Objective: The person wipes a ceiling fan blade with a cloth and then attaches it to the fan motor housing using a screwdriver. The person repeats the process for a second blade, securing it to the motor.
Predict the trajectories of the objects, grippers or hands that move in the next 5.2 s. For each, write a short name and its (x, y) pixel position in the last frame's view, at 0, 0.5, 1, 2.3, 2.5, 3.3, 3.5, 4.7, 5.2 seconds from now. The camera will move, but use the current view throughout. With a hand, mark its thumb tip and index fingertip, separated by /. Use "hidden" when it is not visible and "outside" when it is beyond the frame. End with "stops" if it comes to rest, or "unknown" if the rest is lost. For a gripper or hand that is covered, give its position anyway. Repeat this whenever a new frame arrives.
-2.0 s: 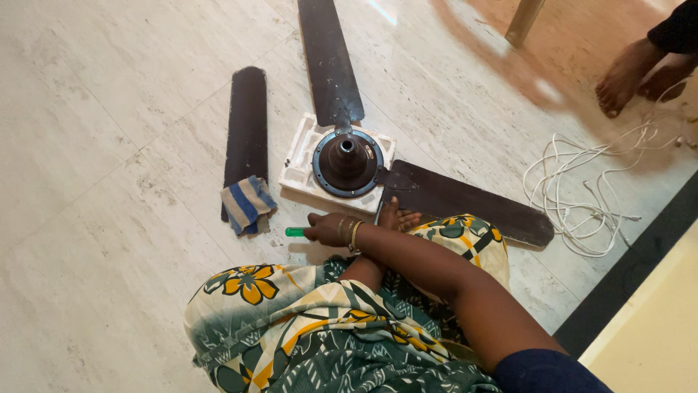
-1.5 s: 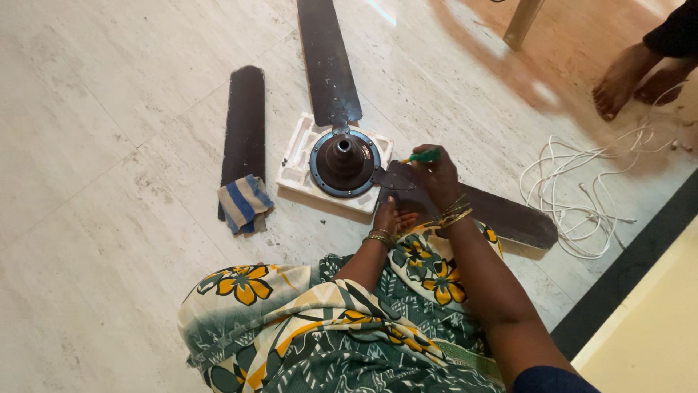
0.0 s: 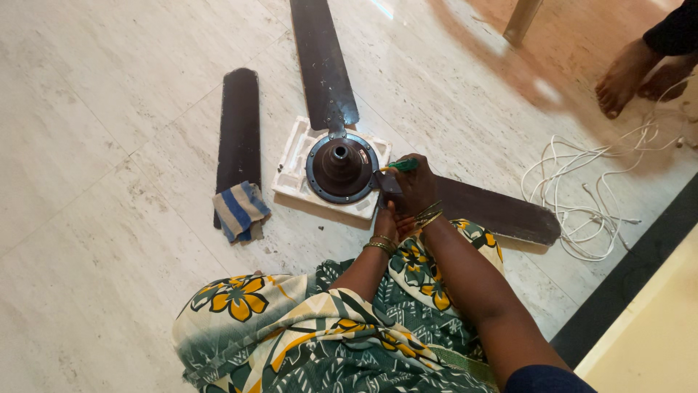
right hand: (393, 169)/(406, 158) (389, 171)/(398, 161) (379, 166)/(390, 150) (387, 161)/(394, 140) (391, 163)/(387, 138) (391, 165)/(389, 141) (387, 165)/(398, 149) (396, 166)/(397, 145) (399, 169)/(396, 147)

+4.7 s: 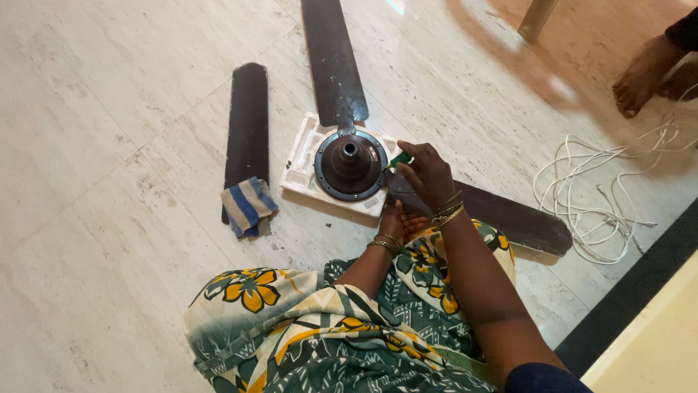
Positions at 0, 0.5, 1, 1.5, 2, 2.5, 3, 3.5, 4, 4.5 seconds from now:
right hand: (401, 165)/(402, 144) (404, 168)/(401, 145) (401, 165)/(403, 148) (399, 169)/(407, 150) (405, 175)/(406, 158) (403, 165)/(410, 148) (401, 170)/(408, 148) (412, 166)/(412, 144) (409, 171)/(409, 151) (412, 171)/(416, 144)

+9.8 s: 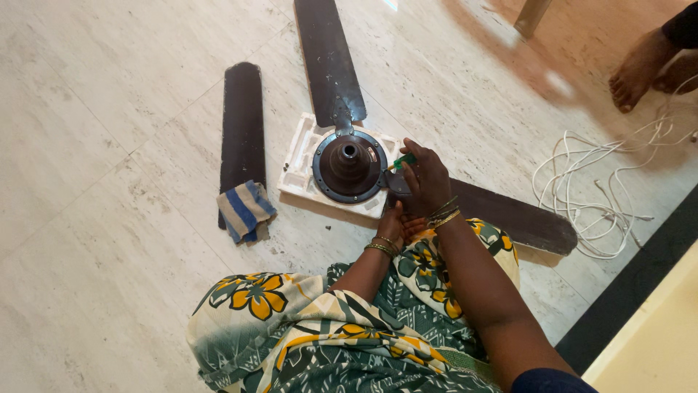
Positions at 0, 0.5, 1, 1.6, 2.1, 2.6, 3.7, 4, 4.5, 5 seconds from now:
green-handled screwdriver: (400, 162) (400, 160) (405, 164) (424, 174) (358, 208) (316, 216) (299, 201) (303, 202) (344, 224) (358, 228)
left hand: (398, 200)/(415, 207) (398, 201)/(414, 205) (398, 200)/(417, 208) (396, 213)/(405, 215) (311, 199)/(313, 195) (310, 206)/(316, 206) (298, 190)/(305, 190) (304, 191)/(310, 192) (356, 222)/(354, 214) (367, 230)/(367, 223)
right hand: (403, 165)/(406, 140) (399, 162)/(402, 140) (407, 165)/(415, 146) (449, 169)/(463, 148) (385, 207)/(385, 199) (344, 231)/(346, 221) (326, 241)/(322, 235) (326, 239)/(324, 231) (388, 187)/(389, 181) (382, 181)/(381, 175)

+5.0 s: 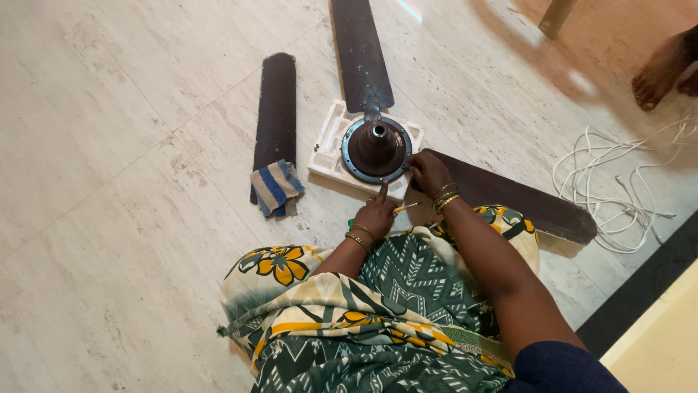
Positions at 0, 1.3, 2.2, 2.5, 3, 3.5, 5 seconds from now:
green-handled screwdriver: (385, 214) (391, 211) (394, 210) (393, 210) (394, 210) (393, 209) (402, 190)
left hand: (395, 216)/(394, 210) (398, 215)/(396, 210) (400, 215)/(399, 210) (400, 214)/(399, 210) (400, 215)/(399, 210) (401, 211)/(396, 209) (405, 195)/(402, 196)

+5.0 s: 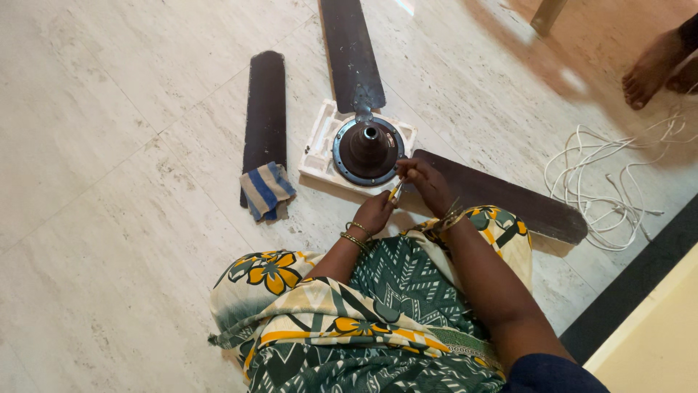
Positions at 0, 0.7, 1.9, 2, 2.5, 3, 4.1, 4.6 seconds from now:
green-handled screwdriver: (393, 194) (392, 201) (430, 152) (428, 155) (424, 159) (422, 159) (413, 158) (414, 157)
left hand: (395, 200)/(393, 200) (396, 191)/(402, 190) (407, 219)/(411, 195) stops
right hand: (407, 172)/(400, 162) (416, 188)/(412, 172) (439, 153)/(448, 143) (434, 155)/(445, 144) (427, 160)/(439, 144) (426, 162)/(438, 144) (420, 165)/(420, 142) (419, 160)/(420, 141)

